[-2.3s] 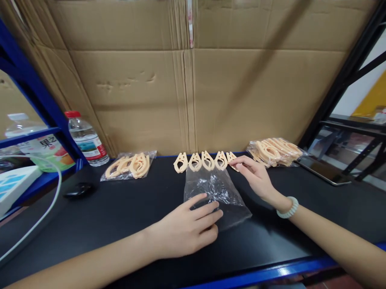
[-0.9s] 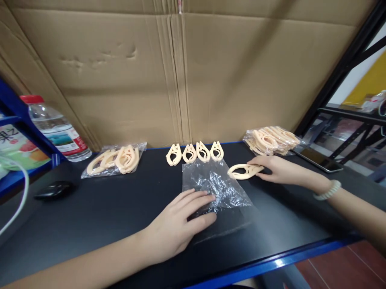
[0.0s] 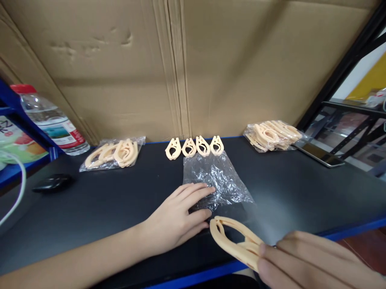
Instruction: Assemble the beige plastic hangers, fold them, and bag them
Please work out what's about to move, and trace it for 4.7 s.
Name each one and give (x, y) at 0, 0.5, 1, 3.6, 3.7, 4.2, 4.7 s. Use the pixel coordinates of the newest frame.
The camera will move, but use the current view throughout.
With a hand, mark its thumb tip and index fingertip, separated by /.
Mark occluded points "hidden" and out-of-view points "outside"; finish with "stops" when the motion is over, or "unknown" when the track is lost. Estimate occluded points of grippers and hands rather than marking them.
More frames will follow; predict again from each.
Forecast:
beige folding hanger: hidden hidden (216, 189) (218, 174) stops
beige folding hanger: (217, 146) (217, 146) (217, 146) (222, 219) (214, 211) (192, 180) (190, 177)
clear plastic bag: (215, 186) (213, 186) (211, 185) (211, 188) (210, 188) (207, 187) (210, 194)
left hand: (206, 221)/(212, 214) (205, 221)/(212, 214) (205, 220)/(212, 214) (198, 219)/(215, 203) (198, 220)/(215, 202) (199, 221)/(215, 202) (201, 220)/(215, 208)

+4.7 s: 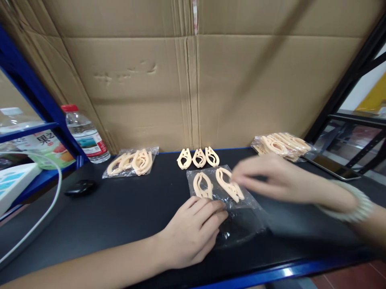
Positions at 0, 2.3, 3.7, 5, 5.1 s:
beige folding hanger: (212, 157) (244, 210) (227, 180) (227, 189) (228, 190)
left hand: (216, 228)/(229, 216) (213, 224)/(229, 207) (213, 223)/(229, 212) (216, 228)/(226, 226) (216, 228)/(225, 226)

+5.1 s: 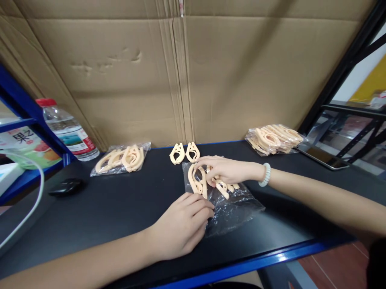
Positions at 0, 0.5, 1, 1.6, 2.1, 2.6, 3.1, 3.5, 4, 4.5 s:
beige folding hanger: (218, 184) (216, 178) stops
beige folding hanger: (192, 153) (192, 153) (192, 153) (192, 153) (203, 153) (242, 153) (230, 176) (215, 203) (195, 180) (193, 179)
clear plastic bag: (221, 197) (215, 195) (215, 194) (217, 197) (215, 197) (215, 196) (215, 195) (213, 196) (209, 195) (206, 199)
left hand: (205, 222)/(215, 220) (205, 221)/(215, 220) (205, 223)/(216, 218) (203, 220)/(212, 218) (201, 220)/(209, 220) (200, 213)/(203, 218) (196, 209)/(203, 215) (195, 206)/(201, 212) (196, 208)/(202, 212) (197, 212)/(202, 215)
right hand: (213, 179)/(217, 188) (222, 203)/(214, 163) (223, 189)/(212, 164) (203, 145)/(188, 145) (211, 150)/(205, 149) (256, 147)/(251, 147) unknown

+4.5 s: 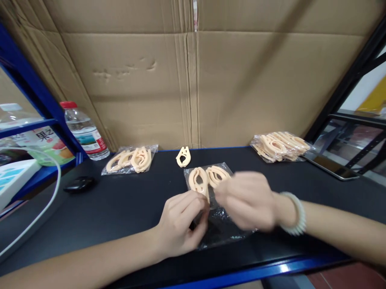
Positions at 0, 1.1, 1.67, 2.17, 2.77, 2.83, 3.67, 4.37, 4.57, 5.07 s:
beige folding hanger: (183, 157) (224, 155) (263, 214) (243, 228) (220, 181) (220, 180) stops
clear plastic bag: (215, 201) (223, 205) (222, 200) (221, 202) (218, 202) (217, 202) (223, 198) (223, 197) (222, 195) (218, 195)
left hand: (205, 214)/(211, 217) (205, 218)/(207, 215) (210, 217)/(211, 217) (209, 209)/(210, 215) (208, 208)/(209, 214) (208, 208)/(209, 214) (199, 207)/(209, 206) (198, 215)/(199, 216) (195, 211)/(197, 217) (193, 216)/(197, 218)
right hand: (225, 199)/(222, 207) (234, 151)/(231, 150) (294, 223)/(286, 220) (303, 280)/(265, 267) (226, 213)/(223, 207) (225, 211)/(223, 206) (246, 174)/(240, 174) (250, 198)/(244, 183) (250, 202)/(245, 185) (246, 205)/(248, 199)

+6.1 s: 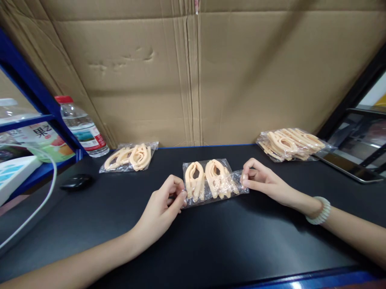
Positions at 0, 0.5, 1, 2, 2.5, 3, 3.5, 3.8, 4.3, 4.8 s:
beige folding hanger: (226, 177) (225, 173) (225, 173) (227, 174) (259, 212) (284, 270) (327, 186) (342, 155) hidden hidden
beige folding hanger: (194, 181) (194, 176) (195, 176) (196, 175) (213, 212) (217, 262) (267, 188) (287, 158) hidden hidden
beige folding hanger: (221, 179) (219, 176) (219, 176) (222, 175) (249, 213) (271, 271) (316, 187) (333, 156) hidden hidden
beige folding hanger: (195, 181) (196, 176) (196, 176) (198, 175) (214, 211) (219, 261) (256, 246) (289, 158) hidden hidden
beige folding hanger: (216, 178) (215, 176) (215, 176) (216, 175) (238, 207) (252, 257) (298, 238) (317, 156) hidden hidden
clear plastic bag: (212, 182) (211, 179) (211, 178) (213, 177) (232, 213) (242, 263) (289, 247) (306, 154) (288, 131) (296, 136)
left hand: (187, 191)/(183, 195) (185, 189)/(188, 192) (185, 188)/(189, 191) (186, 191)/(194, 183) outside/(218, 234) outside (247, 267)/(281, 262) (282, 137)/(281, 146) (281, 115)/(274, 114) (246, 173)/(251, 168)
right hand: (244, 183)/(249, 178) (239, 186)/(231, 182) (240, 187)/(230, 184) (242, 184)/(228, 181) (277, 221)/(253, 212) outside/(283, 262) (344, 231)/(328, 231) (347, 125)/(329, 128) (303, 114)/(307, 112) (309, 104)/(305, 104)

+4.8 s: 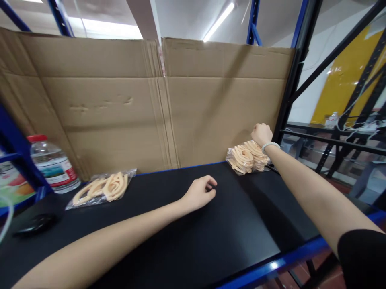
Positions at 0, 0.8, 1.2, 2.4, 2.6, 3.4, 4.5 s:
clear bag of beige hangers: (101, 189) (110, 191) (118, 192) (174, 223) (175, 222) (176, 221) (172, 219)
left hand: (213, 189)/(217, 185) (111, 190)/(99, 186) (126, 190)/(114, 183) (177, 227)/(182, 199) (178, 227)/(184, 201) (179, 226)/(185, 200) (177, 222)/(181, 199)
right hand: (253, 130)/(252, 130) (123, 175)/(127, 174) (135, 175)/(137, 176) (191, 192)/(187, 194) (192, 191)/(188, 193) (193, 186)/(186, 190) (194, 185)/(196, 184)

